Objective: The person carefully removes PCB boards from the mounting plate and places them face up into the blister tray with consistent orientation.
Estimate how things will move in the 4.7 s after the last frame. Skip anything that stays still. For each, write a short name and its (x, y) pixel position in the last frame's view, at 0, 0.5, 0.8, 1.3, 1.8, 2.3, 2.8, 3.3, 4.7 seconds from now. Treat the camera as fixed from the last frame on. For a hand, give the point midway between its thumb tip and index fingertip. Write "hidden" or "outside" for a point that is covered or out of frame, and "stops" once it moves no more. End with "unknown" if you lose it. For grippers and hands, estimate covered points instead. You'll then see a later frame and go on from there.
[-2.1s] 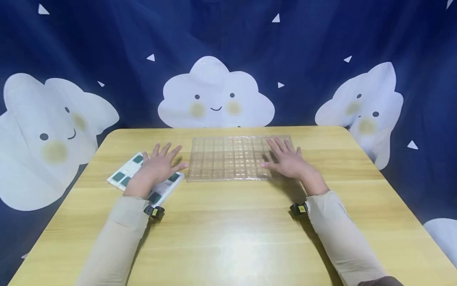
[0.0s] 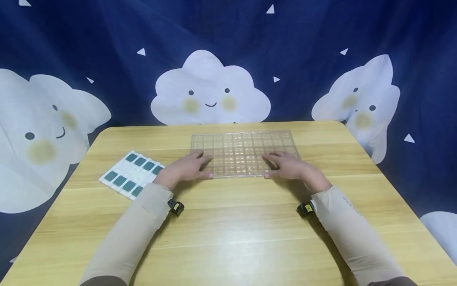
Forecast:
clear plastic blister tray: (243, 153) (248, 154) (252, 154) (260, 154) (268, 155) (275, 158) (282, 158) stops
right hand: (263, 165) (268, 166) (272, 165) (280, 167) (288, 168) (297, 172) (299, 168) unknown

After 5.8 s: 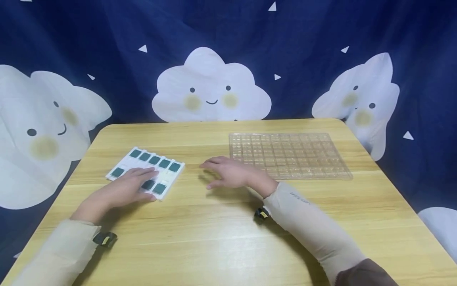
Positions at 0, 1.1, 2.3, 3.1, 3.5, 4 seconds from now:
white PCB mounting plate: (145, 172) (152, 170) (165, 170) (173, 169) (178, 170) (181, 170)
small green square PCB: (174, 167) (180, 165) (193, 161) (199, 161) (202, 160) (206, 159)
small green square PCB: (159, 188) (167, 186) (184, 184) (192, 182) (197, 181) (203, 180)
left hand: (154, 185) (154, 182) (170, 179) (171, 180) (174, 180) (177, 180)
right hand: (201, 177) (173, 187) (178, 187) (186, 185) (192, 183) (198, 182)

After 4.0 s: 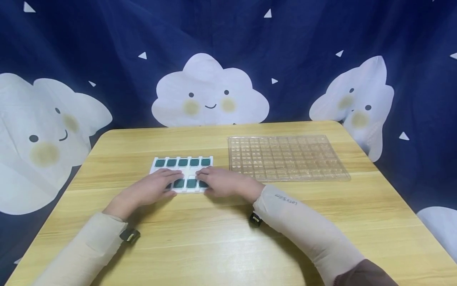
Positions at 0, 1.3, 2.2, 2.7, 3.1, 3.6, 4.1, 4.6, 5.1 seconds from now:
clear plastic blister tray: (283, 157) (283, 157) (283, 157) (283, 160) (284, 162) (285, 166) (285, 168) (285, 171) (287, 172)
white PCB mounting plate: (181, 174) (191, 173) (192, 174) (191, 174) (191, 174) (191, 178) stops
small green square PCB: (206, 162) (214, 160) (214, 160) (214, 161) (214, 161) (215, 165) stops
small green square PCB: (204, 184) (216, 181) (215, 181) (215, 182) (215, 182) (216, 187) stops
left hand: (178, 184) (189, 184) (188, 184) unknown
right hand: (198, 185) (212, 181) (238, 169) (239, 173) (240, 176) (241, 183) (239, 179) (238, 190) (224, 170)

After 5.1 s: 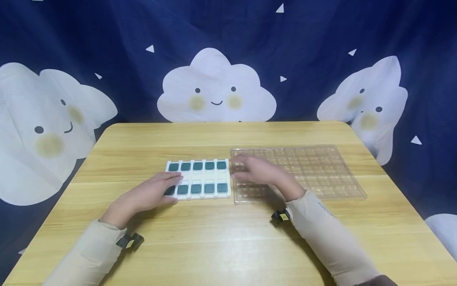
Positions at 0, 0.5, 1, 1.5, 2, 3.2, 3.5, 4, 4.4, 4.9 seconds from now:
small green square PCB: (221, 165) (221, 165) (221, 165) (222, 165) (222, 165) (223, 164) (224, 162) (225, 160) (230, 156) (234, 154)
left hand: (177, 189) (174, 190) (165, 190) (166, 188) unknown
right hand: (230, 169) (219, 160) (217, 163) (217, 166) (217, 167) (219, 165) (220, 163) (222, 161) (227, 156) (231, 155)

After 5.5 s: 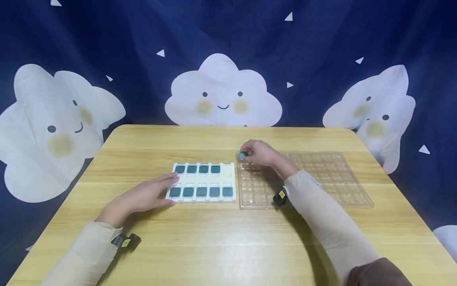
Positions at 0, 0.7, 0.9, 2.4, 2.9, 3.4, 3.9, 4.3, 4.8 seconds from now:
right hand: (240, 157) (241, 158) (241, 159) (238, 160) (233, 168) (228, 180) (226, 189) (226, 192) (226, 195)

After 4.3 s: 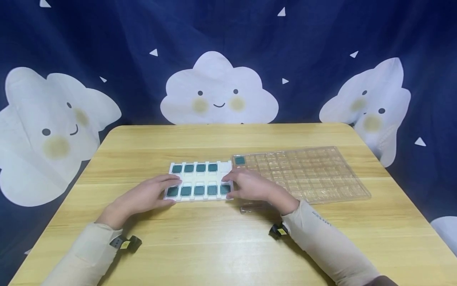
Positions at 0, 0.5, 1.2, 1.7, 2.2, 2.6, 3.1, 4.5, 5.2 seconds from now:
small green square PCB: (225, 189) (225, 189) (225, 189) (226, 188) (228, 183) (232, 176) (237, 169) (249, 158) (250, 157)
right hand: (223, 191) (223, 193) (222, 192) (222, 191) (225, 184) (229, 178) (234, 170) (247, 159) (248, 158)

